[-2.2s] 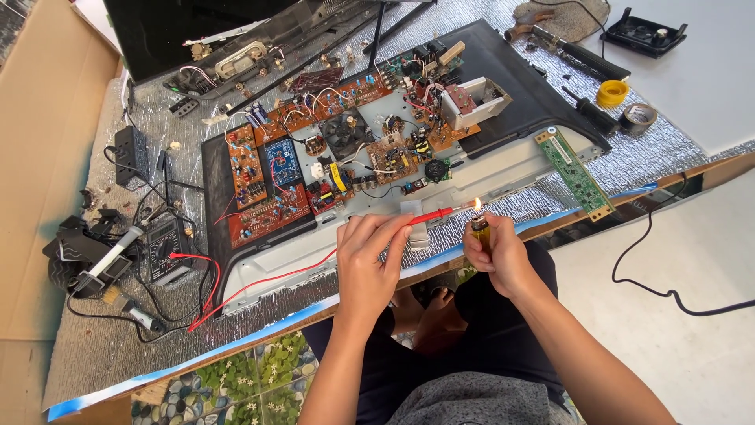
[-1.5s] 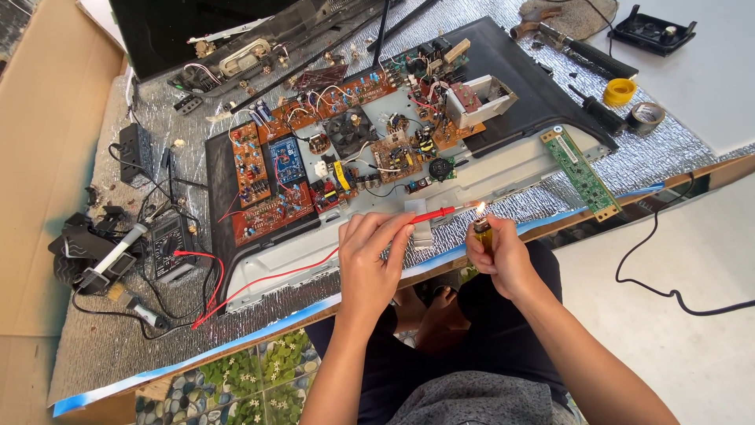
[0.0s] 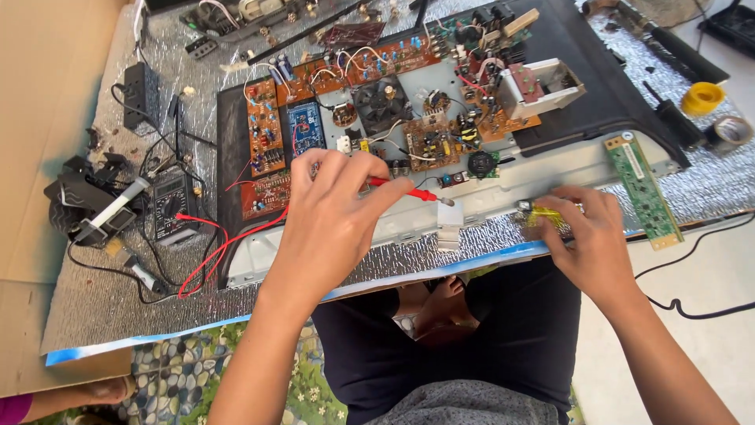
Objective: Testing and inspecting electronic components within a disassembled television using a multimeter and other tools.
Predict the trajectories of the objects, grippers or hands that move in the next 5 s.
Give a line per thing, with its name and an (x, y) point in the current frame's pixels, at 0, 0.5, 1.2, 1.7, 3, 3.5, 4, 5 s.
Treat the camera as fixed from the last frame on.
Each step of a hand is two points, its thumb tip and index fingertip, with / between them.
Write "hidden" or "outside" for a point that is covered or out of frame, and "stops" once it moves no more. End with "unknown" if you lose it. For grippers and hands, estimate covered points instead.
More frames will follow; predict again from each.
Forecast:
red multimeter probe: (403, 188) (406, 183) (411, 190) (409, 187) (386, 194) (349, 178) (336, 213) (363, 225)
white block with flat ribbon cable: (449, 223) (447, 223) (447, 225) (446, 226) (447, 224) (494, 188) (435, 61) hidden
small grey glue stub: (447, 202) (446, 202) (447, 210) (446, 211) (430, 207) (395, 172) (397, 183) (398, 199)
left hand: (361, 191)/(405, 185) (365, 177)/(408, 185) (387, 181)/(414, 196) (385, 175)/(405, 191) (377, 184)/(378, 200) (325, 181)/(339, 170) (321, 229)/(324, 219) (346, 236)/(354, 229)
right hand: (542, 218)/(538, 203) (456, 225)/(457, 212) (460, 223)/(459, 217) (458, 225)/(458, 217) (459, 222)/(456, 219) (494, 198)/(494, 194) (463, 54)/(446, 45) (432, 71)/(429, 70)

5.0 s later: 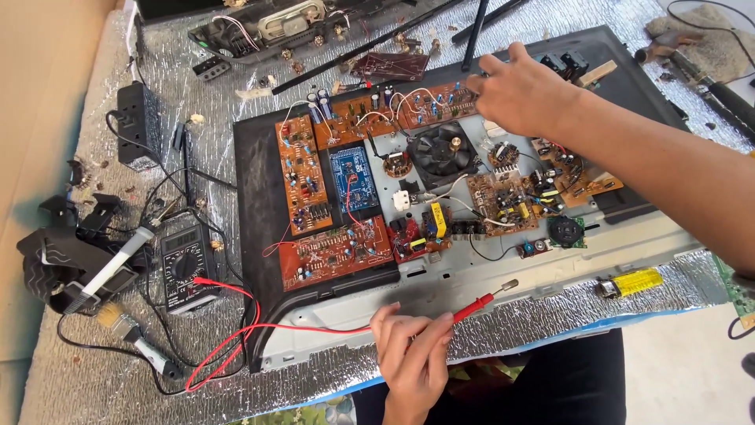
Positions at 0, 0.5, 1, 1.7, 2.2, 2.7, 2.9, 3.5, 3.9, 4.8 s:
white block with flat ribbon cable: hidden hidden (510, 90) (498, 116) (496, 115) (512, 89) (508, 91) (512, 87) (510, 87) (508, 93)
right hand: (507, 118)/(502, 116) (516, 119)/(502, 115) (512, 106)/(492, 46) (503, 103)/(498, 90) (504, 101)/(499, 89) (521, 116)/(528, 132) (526, 124)/(507, 126) (527, 133)/(518, 142) (497, 116)/(496, 120) (518, 98)/(501, 69)

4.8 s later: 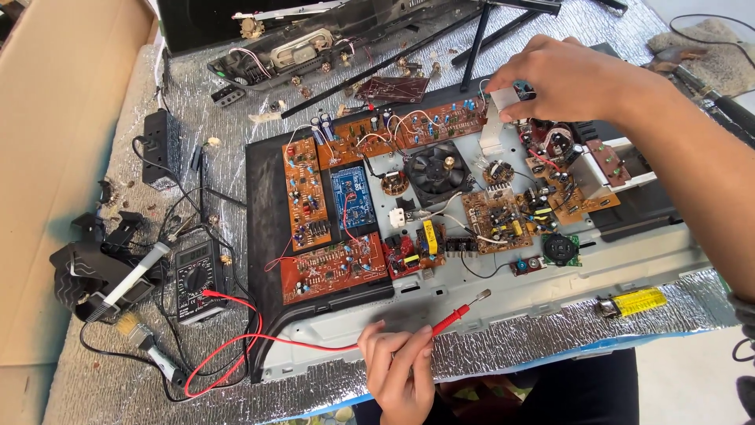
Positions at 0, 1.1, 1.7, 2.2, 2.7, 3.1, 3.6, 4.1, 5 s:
red multimeter probe: (444, 323) (442, 323) (445, 324) (444, 326) (441, 336) (443, 332) (469, 166) (452, 128) hidden
small grey glue stub: (484, 294) (483, 292) (485, 291) (483, 289) (488, 301) (490, 299) (520, 160) (485, 134) hidden
left hand: (423, 343)/(432, 331) (425, 341)/(432, 330) (429, 347)/(433, 334) (435, 348)/(431, 335) (430, 352)/(428, 341) (429, 349)/(429, 339) (458, 167)/(449, 168) (448, 120)/(448, 125) (464, 104)/(460, 121)
right hand: (507, 119)/(491, 92) (528, 68)/(527, 32) (657, 301)/(638, 298) (665, 316)/(645, 308) stops

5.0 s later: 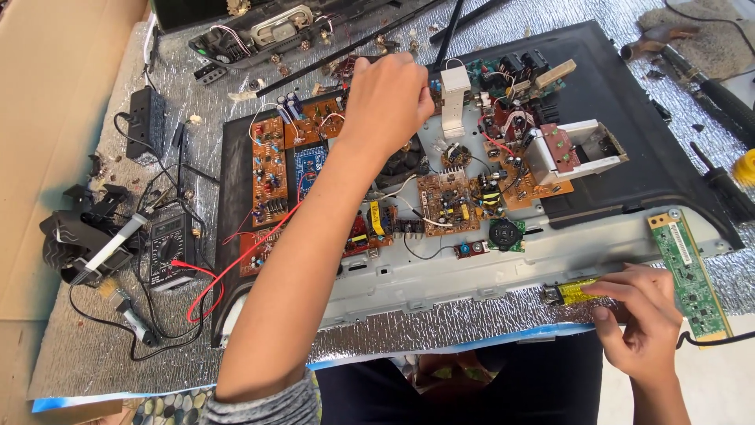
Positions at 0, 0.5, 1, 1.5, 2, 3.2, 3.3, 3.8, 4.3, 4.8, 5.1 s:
red multimeter probe: hidden hidden hidden hidden (420, 115) (207, 312) (195, 317) (100, 316) (115, 203) (165, 195) (165, 195)
small grey glue stub: hidden hidden hidden hidden hidden (423, 134) (423, 132) (426, 130) (433, 145) (417, 352) outside
left hand: (416, 87)/(412, 105) (424, 93)/(417, 108) (419, 84)/(411, 104) (423, 91)/(417, 113) (407, 91)/(406, 111) (193, 342)/(184, 343) (183, 348)/(173, 351) (100, 348)/(93, 352) (111, 223)/(108, 215) (258, 394)/(281, 350) outside
right hand: (598, 305)/(586, 295) (600, 306)/(586, 294) (599, 305)/(585, 293) (599, 305)/(585, 293) (600, 306)/(586, 294) (423, 141)/(417, 128) (422, 146)/(415, 132) (422, 139)/(422, 127) (435, 160)/(435, 139) (416, 361)/(416, 338) outside/(464, 420)

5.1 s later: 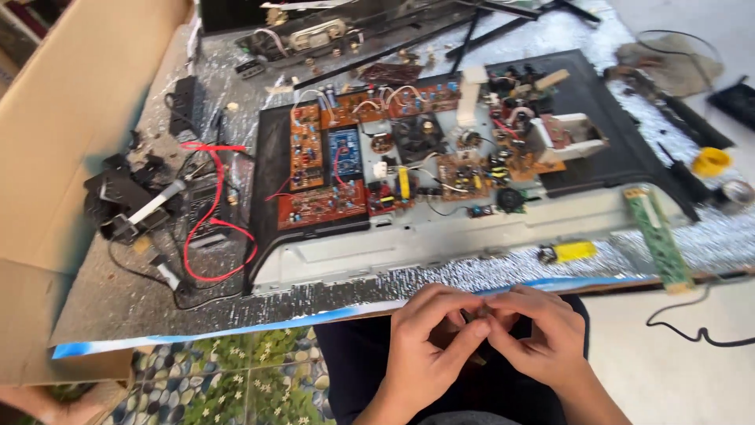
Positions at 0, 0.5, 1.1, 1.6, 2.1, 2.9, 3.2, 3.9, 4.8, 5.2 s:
small grey glue stub: (484, 312) (507, 356) (508, 362) (521, 366) (533, 364) (517, 382) (517, 374) (517, 375) (513, 366) (515, 361)
left hand: (484, 320)/(483, 301) (501, 360)/(509, 355) (497, 362)/(502, 368) (514, 371)/(512, 359) (509, 366)/(515, 348) (530, 392)/(485, 348) (515, 375)/(483, 343) (497, 373)/(467, 330) (499, 369)/(503, 357) (512, 372)/(518, 351)
right hand: (484, 318)/(491, 301) (516, 366)/(528, 331) (513, 363)/(511, 350) (531, 365)/(520, 357) (545, 368)/(538, 358) (539, 380)/(515, 374) (536, 377)/(512, 369) (526, 377)/(517, 383) (510, 375)/(523, 371) (515, 366)/(506, 364)

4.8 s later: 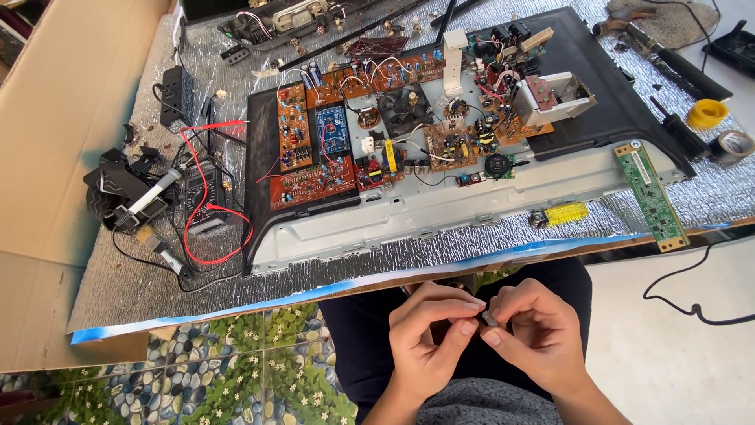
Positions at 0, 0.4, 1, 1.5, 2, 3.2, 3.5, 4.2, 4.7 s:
left hand: (471, 320)/(476, 310) (483, 322)/(489, 303) (484, 323)/(484, 312) (468, 317)/(464, 327) (480, 313)/(475, 309) (459, 310)/(452, 329) (468, 317)/(458, 331) (482, 389)/(502, 360) unknown
right hand: (488, 329)/(501, 324) (491, 319)/(484, 319) (490, 314)/(481, 314) (482, 312)/(482, 334) (481, 309)/(478, 320) (462, 323)/(463, 321) (471, 323)/(464, 313) (534, 289)/(516, 315) (530, 270)/(512, 292)

